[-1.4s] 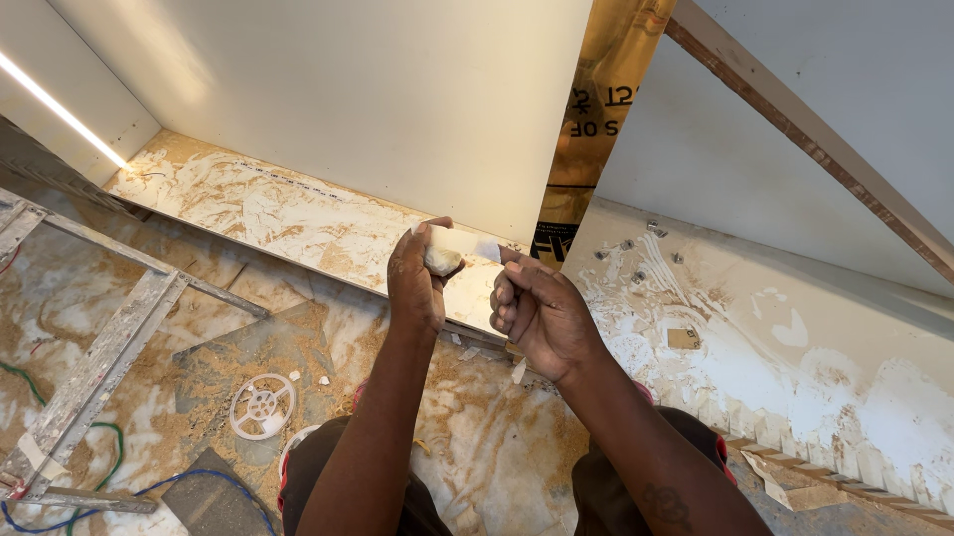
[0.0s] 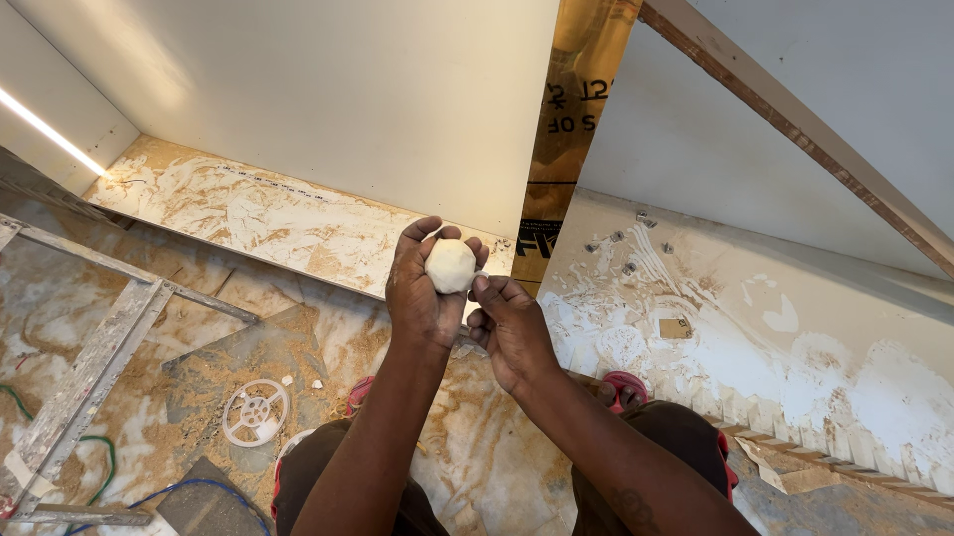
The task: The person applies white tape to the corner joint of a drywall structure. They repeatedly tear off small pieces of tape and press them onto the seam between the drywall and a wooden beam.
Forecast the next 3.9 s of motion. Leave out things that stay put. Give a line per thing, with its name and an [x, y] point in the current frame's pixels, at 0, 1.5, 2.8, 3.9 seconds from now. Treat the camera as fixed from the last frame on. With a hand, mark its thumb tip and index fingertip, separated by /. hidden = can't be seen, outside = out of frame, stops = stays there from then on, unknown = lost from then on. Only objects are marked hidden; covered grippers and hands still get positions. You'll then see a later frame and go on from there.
ball of white masking tape: [450, 265] [486, 276] [478, 286] [471, 280]
left hand: [428, 239]/[432, 221] [466, 238]/[484, 253] [472, 245]/[482, 257] [463, 240]/[472, 252]
right hand: [482, 281]/[480, 291] [610, 257]/[606, 248] [562, 301]/[559, 305] [519, 332]/[524, 328]

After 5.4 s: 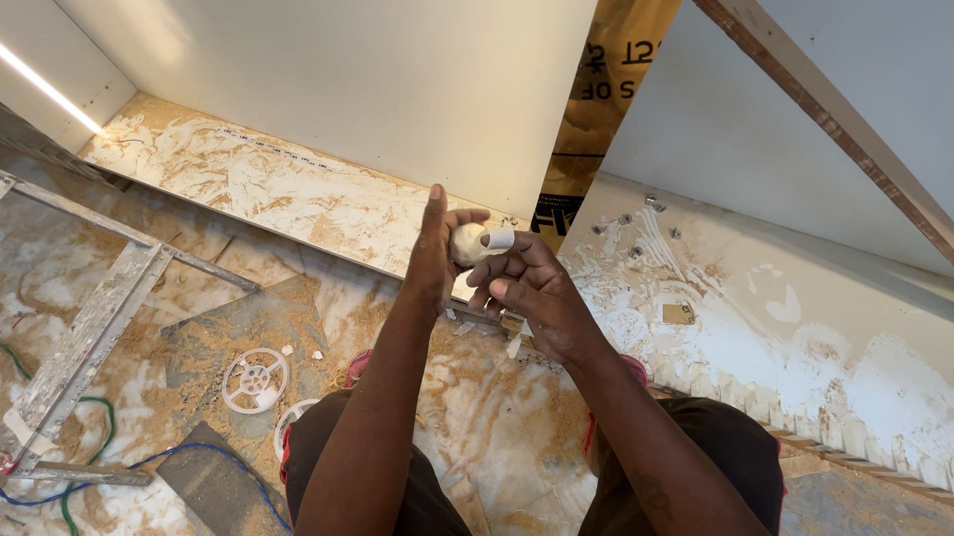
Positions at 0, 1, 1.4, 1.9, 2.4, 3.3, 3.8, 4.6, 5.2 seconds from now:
ball of white masking tape: [468, 244] [467, 239] [444, 232] [442, 225] [444, 225] [437, 225] [462, 235] [473, 260] [503, 264]
strip of white masking tape: [498, 238] [492, 237] [463, 245] [463, 250] [462, 253] [457, 257] [474, 265] hidden hidden
small thin metal blade: [484, 311] [491, 283] hidden hidden hidden [485, 312] hidden hidden hidden
left hand: [426, 194]/[484, 216] [441, 201]/[474, 207] [424, 198]/[448, 194] [420, 194]/[443, 183] [417, 192]/[439, 193] [414, 193]/[441, 192] [448, 201]/[457, 181] [463, 217]/[477, 212] [460, 207]/[504, 223]
right hand: [495, 284]/[489, 243] [504, 280]/[495, 263] [489, 277]/[480, 284] [484, 274]/[486, 294] [480, 278]/[482, 296] [476, 284]/[478, 302] [485, 278]/[487, 294] [495, 285]/[515, 246] [496, 303]/[519, 251]

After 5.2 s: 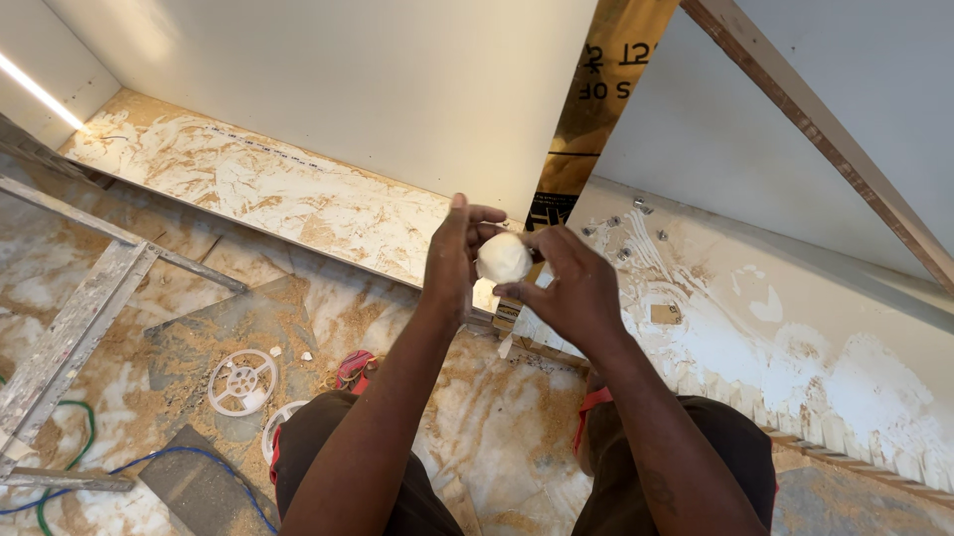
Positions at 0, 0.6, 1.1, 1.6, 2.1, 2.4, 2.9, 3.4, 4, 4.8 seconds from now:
ball of white masking tape: [502, 259] [543, 253] [529, 259] [524, 270] [539, 277] [541, 272] [543, 275] [545, 276] [538, 274] [532, 271]
strip of white masking tape: hidden hidden hidden hidden hidden hidden hidden hidden [552, 304] [530, 315]
left hand: [460, 201]/[503, 218] [575, 295]/[561, 200] [563, 265]/[551, 243] [526, 241]/[538, 228] [549, 235]/[550, 256] [550, 233]/[553, 257] [551, 236]/[555, 257] [554, 238]/[559, 259] [549, 235]/[554, 257] [546, 233]/[547, 255]
right hand: [495, 298]/[518, 247] [552, 271]/[556, 226] [557, 257]/[563, 250] [593, 268]/[590, 264] [533, 316]/[536, 296] [530, 303]/[528, 291] [534, 293]/[531, 295] [539, 300]/[539, 295] [543, 311]/[556, 297] [533, 307]/[533, 307]

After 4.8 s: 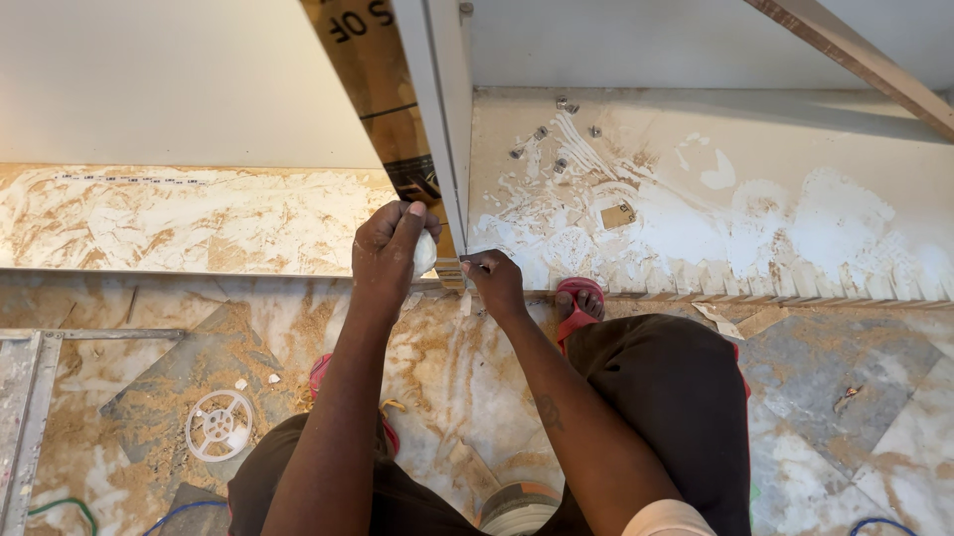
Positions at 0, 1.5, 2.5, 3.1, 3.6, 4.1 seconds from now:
ball of white masking tape: [420, 253] [240, 218] [327, 222] [313, 226] [328, 230] [335, 269]
strip of white masking tape: [467, 272] [313, 305] [345, 211] [352, 232] [369, 237] hidden
small thin metal blade: [477, 264] [342, 304] hidden hidden hidden hidden
left hand: [418, 206]/[432, 229] [190, 196]/[223, 179] [292, 222]/[321, 172] [269, 204]/[296, 184] [282, 211]/[311, 195] [311, 228]/[336, 220]
right hand: [466, 264]/[468, 262] [342, 317]/[335, 303] [404, 228]/[385, 221] [393, 238]/[391, 238] [396, 234]/[393, 232] [370, 279]/[364, 229]

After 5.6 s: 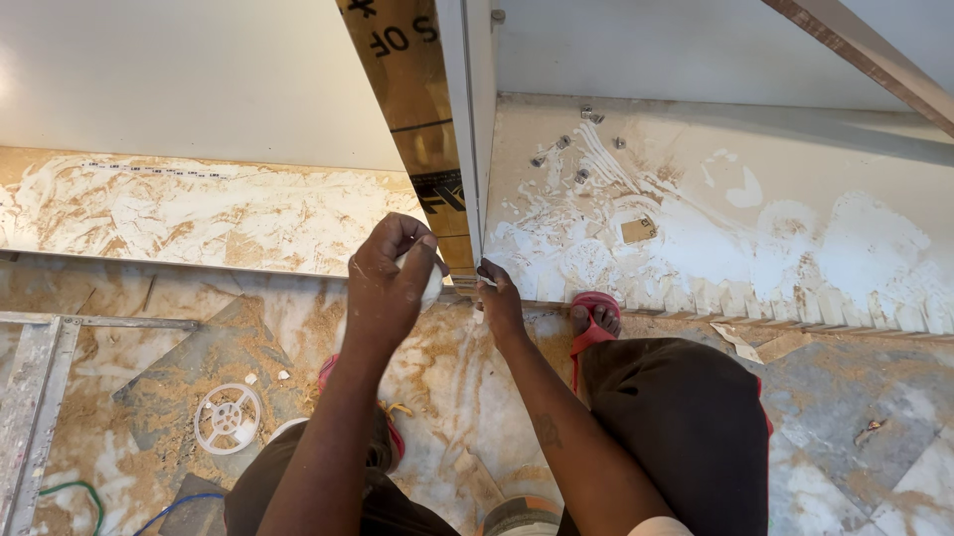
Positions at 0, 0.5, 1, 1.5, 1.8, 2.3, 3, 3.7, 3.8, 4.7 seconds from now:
ball of white masking tape: [425, 280] [423, 252] [428, 254] [425, 254] [423, 256] [422, 257] [398, 250] [291, 233] [272, 229] [346, 224]
strip of white masking tape: hidden hidden hidden hidden hidden hidden [455, 306] [328, 305] [330, 311] [385, 210]
left hand: [427, 242]/[427, 247] [450, 236]/[431, 227] [456, 239]/[433, 228] [454, 237]/[431, 228] [449, 238]/[428, 227] [450, 240]/[430, 230] [422, 241]/[406, 225] [257, 211]/[287, 200] [213, 200]/[269, 191] [288, 212]/[358, 175]
right hand: [481, 281]/[483, 263] [485, 276]/[482, 262] [486, 261]/[485, 264] [484, 260]/[485, 265] [495, 270]/[493, 275] [483, 279]/[487, 257] [425, 334]/[430, 309] [346, 299]/[346, 303] [365, 281]/[365, 294] [444, 202]/[435, 205]

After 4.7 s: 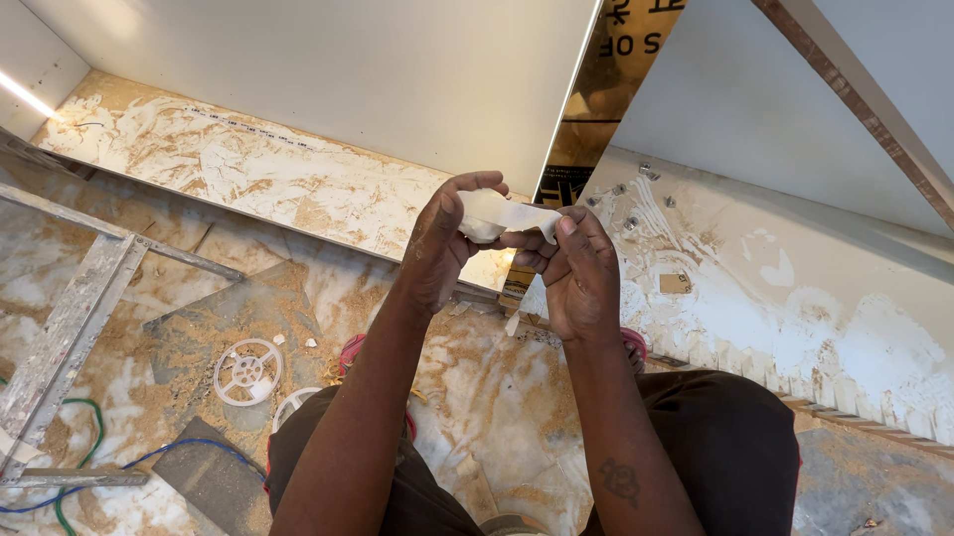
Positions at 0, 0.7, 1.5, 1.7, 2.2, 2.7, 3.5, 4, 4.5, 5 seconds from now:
ball of white masking tape: [479, 217] [454, 216] [473, 247] [475, 249] [471, 252] [491, 255] [532, 259] stops
strip of white masking tape: [514, 214] [496, 229] hidden hidden hidden hidden hidden hidden hidden hidden
left hand: [446, 194]/[493, 179] [430, 177]/[457, 180] [458, 200]/[472, 194] [461, 202]/[474, 195] [462, 193]/[458, 199] [457, 194]/[491, 215] [528, 220]/[543, 235] stops
right hand: [568, 219]/[555, 221] [535, 229]/[522, 239] [499, 251]/[491, 246] [501, 255]/[494, 243] [502, 263]/[506, 244] [498, 281]/[514, 231] [549, 298]/[548, 292] [529, 293]/[526, 302] [542, 303]/[538, 312] [527, 299]/[525, 305]

